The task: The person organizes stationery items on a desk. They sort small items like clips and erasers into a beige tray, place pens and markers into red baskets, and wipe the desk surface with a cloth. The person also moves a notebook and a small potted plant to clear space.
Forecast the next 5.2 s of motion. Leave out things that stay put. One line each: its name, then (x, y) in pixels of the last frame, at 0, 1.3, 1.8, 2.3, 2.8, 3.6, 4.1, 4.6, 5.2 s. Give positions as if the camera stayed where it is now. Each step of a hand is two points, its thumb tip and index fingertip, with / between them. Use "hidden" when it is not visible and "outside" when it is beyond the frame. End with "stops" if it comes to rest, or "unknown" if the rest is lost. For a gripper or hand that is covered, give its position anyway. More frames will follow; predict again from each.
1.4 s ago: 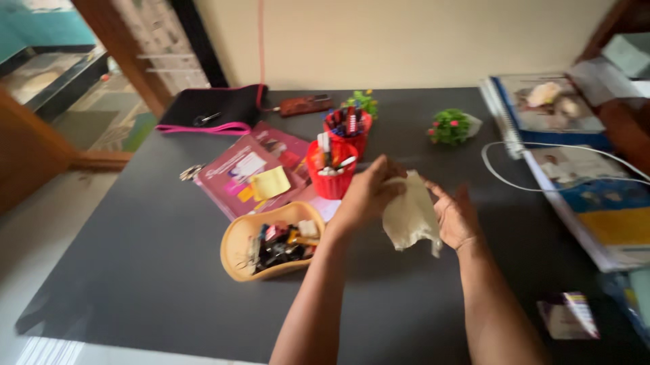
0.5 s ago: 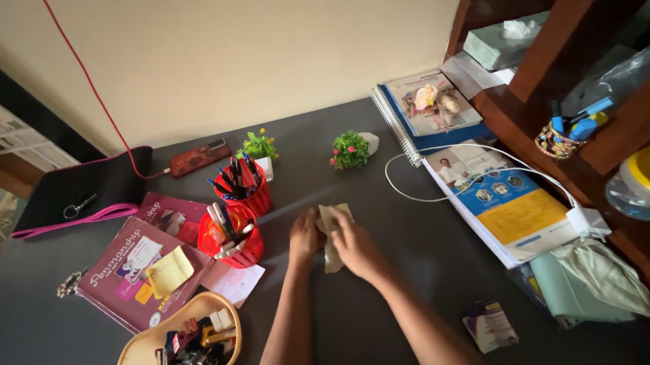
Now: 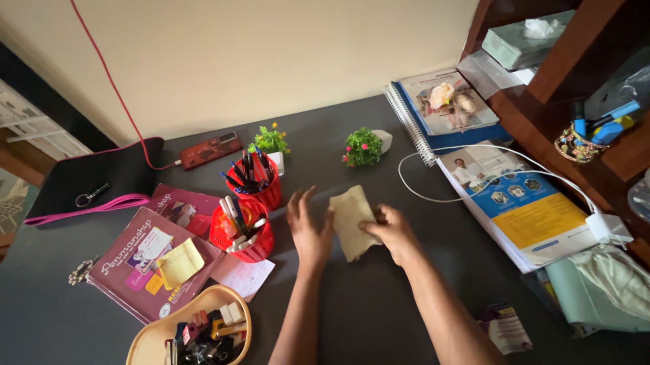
pale yellow cloth: (352, 222) (370, 212) (392, 190) (375, 134) (304, 124) (333, 204) (421, 207) (349, 206) (353, 244)
small potted plant with pink flowers: (365, 147) (370, 141) (288, 219) stops
left hand: (336, 213)/(316, 191) (374, 158)/(381, 136) (344, 199)/(343, 177) (332, 195)/(326, 176) (322, 185)/(312, 167) (362, 223)/(357, 215) (343, 243)/(339, 231) (332, 238)/(327, 227) (337, 244)/(334, 227)
right hand: (360, 225)/(361, 214) (362, 218)/(368, 197) (363, 205)/(384, 179) (355, 147)/(375, 124) (285, 140)/(292, 124) (336, 241)/(324, 216) (388, 216)/(410, 194) (342, 223)/(337, 211) (358, 250)/(346, 227)

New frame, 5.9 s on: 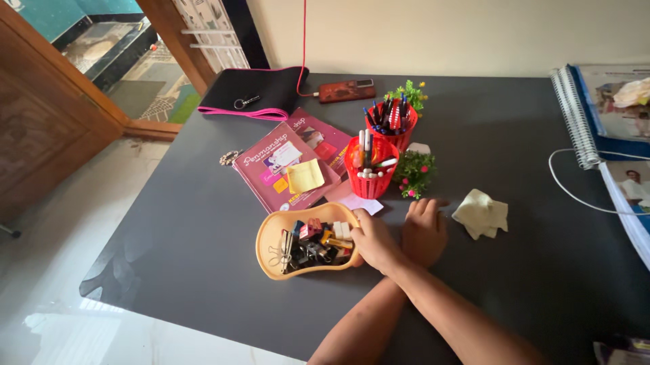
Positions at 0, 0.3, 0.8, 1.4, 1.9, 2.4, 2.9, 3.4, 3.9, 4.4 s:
pale yellow cloth: (480, 214) (480, 214) (480, 214) (480, 214) (480, 214) (480, 214) (480, 214) (480, 214) (505, 231) (481, 216)
beige tray of clips and erasers: (310, 241) (352, 214) (517, 127) (528, 113) (542, 81) (538, 73) (544, 73) stops
bunch of artificial roses and glasses: (634, 96) (634, 96) (634, 96) (634, 96) (634, 96) (634, 96) outside (589, 96) (541, 224) (531, 255)
left hand: (440, 213)/(444, 203) (439, 215)/(437, 197) (491, 190)/(489, 176) (482, 175)/(476, 178) (482, 170)/(480, 171) (482, 170)/(479, 172) (483, 170)/(481, 172) (486, 170)/(478, 175) (499, 221)/(502, 208) (465, 204)/(463, 200)
right hand: (354, 227)/(348, 216) (412, 200)/(401, 183) (570, 134)/(569, 116) (493, 146)/(516, 125) (507, 104)/(529, 92) (513, 106)/(531, 83) (616, 112)/outside (586, 108)/(594, 86) (542, 240)/(548, 214) (519, 269)/(544, 216)

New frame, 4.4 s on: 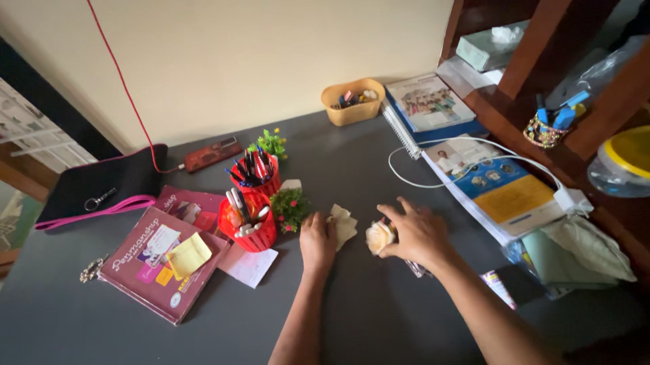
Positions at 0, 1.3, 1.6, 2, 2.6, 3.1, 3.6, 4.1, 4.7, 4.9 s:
pale yellow cloth: (341, 225) (387, 111) (425, 106) (431, 86) (397, 102) (358, 142) (308, 234) (202, 345) (200, 335) (200, 335)
yellow sticky note pad: (188, 255) (188, 255) (188, 255) (188, 255) (188, 255) (188, 255) (188, 255) (188, 255) (171, 239) (173, 240)
left hand: (330, 220)/(328, 217) (341, 164)/(338, 160) (341, 165)/(339, 161) (340, 166)/(338, 162) (340, 166)/(338, 163) (337, 183)/(341, 181) (295, 251)/(305, 245) (127, 277)/(108, 277) (138, 277)/(106, 285) (138, 276)/(106, 283)
right hand: (383, 254)/(381, 207) (399, 116)/(393, 111) (412, 110)/(406, 107) (435, 91)/(433, 91) (403, 108)/(396, 108) (371, 144)/(358, 144) (323, 232)/(322, 233) (199, 319)/(206, 306) (188, 241)/(177, 221) (198, 228)/(175, 220)

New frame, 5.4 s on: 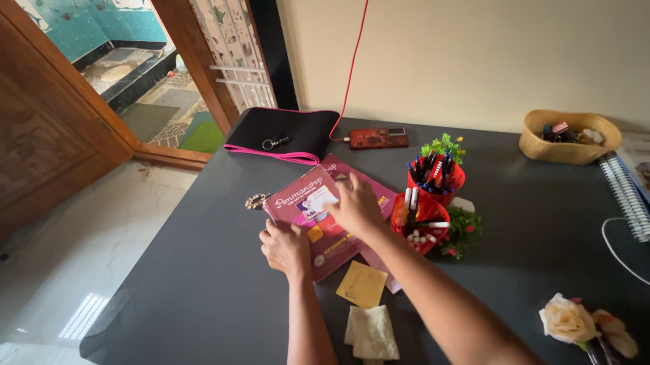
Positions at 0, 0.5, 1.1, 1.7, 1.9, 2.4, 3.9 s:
maroon Penmanship book: (314, 218) (338, 204) (319, 179) (315, 190) (312, 198) (272, 191) (390, 190)
pink Penmanship book: (368, 193) (386, 204) (316, 145) (311, 150) (308, 142) (341, 194) (399, 281)
left hand: (295, 225)/(270, 221) (322, 216)/(302, 210) (282, 200)/(273, 181) (298, 217)/(276, 208) (295, 216)/(278, 212) (251, 223)/(245, 222) (356, 220)/(322, 173)
right hand: (323, 206)/(340, 182) (334, 184)/(368, 172) (357, 157)/(365, 143) (340, 208)/(344, 196) (330, 218)/(336, 196) (363, 186)/(354, 179) (441, 211)/(431, 184)

